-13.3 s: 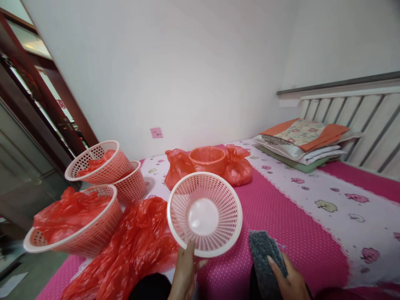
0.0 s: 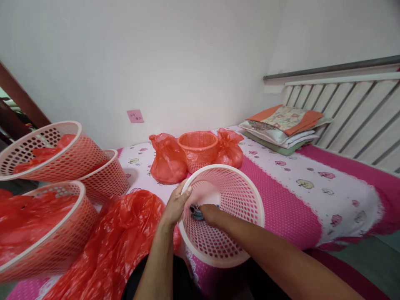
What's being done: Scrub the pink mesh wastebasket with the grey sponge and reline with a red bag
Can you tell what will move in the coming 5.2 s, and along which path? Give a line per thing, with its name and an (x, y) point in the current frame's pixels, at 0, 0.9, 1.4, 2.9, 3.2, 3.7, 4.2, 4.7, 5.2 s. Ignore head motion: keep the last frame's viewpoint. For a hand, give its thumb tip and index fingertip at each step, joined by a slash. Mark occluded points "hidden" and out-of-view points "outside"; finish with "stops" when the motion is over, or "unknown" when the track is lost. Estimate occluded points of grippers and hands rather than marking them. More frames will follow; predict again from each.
pale pink mesh wastebasket: (221, 215) (222, 215) (223, 214) (212, 208) (216, 210) (222, 215) stops
grey scrubbing sponge: (198, 212) (201, 228) (212, 264) (243, 205) (241, 191) (200, 193) (195, 204) (200, 210) (201, 216)
left hand: (194, 186)/(197, 177) (194, 187)/(196, 177) (195, 187)/(198, 178) (183, 195)/(183, 176) (187, 197)/(189, 177) (193, 199)/(196, 181) stops
right hand: (196, 219)/(198, 214) (199, 229)/(192, 221) (228, 263)/(223, 262) (244, 202)/(242, 195) (248, 203)/(245, 190) (204, 195)/(202, 193) (193, 204)/(192, 206) (195, 208)/(194, 206) (199, 218)/(195, 209)

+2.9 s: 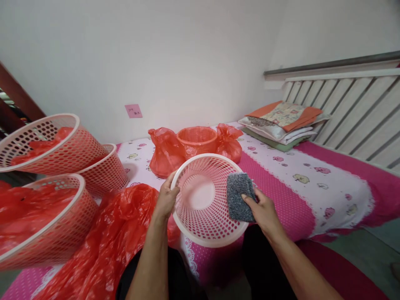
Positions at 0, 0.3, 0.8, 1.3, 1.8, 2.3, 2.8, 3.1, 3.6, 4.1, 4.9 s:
pale pink mesh wastebasket: (210, 200) (214, 202) (220, 206) (220, 206) (221, 206) (221, 206) (221, 207) (221, 207) (221, 206) (217, 207) (217, 197)
grey scrubbing sponge: (241, 197) (239, 183) (199, 186) (194, 197) (199, 203) (200, 209) (199, 218) (199, 224) (206, 253) (260, 205) (247, 196)
left hand: (182, 187)/(182, 169) (186, 189)/(188, 170) (192, 191)/(195, 174) (194, 188)/(195, 173) (194, 190)/(196, 174) (193, 191)/(195, 174) (193, 189)/(194, 174) (194, 188)/(194, 174) (195, 189)/(196, 175) (194, 189)/(195, 174) (189, 184)/(189, 175)
right hand: (242, 194)/(240, 188) (245, 194)/(242, 182) (202, 189)/(201, 187) (191, 197)/(191, 200) (193, 201)/(192, 200) (198, 210)/(194, 202) (196, 218)/(194, 214) (199, 223)/(198, 223) (220, 245)/(219, 248) (262, 190)/(252, 184) (251, 190)/(248, 187)

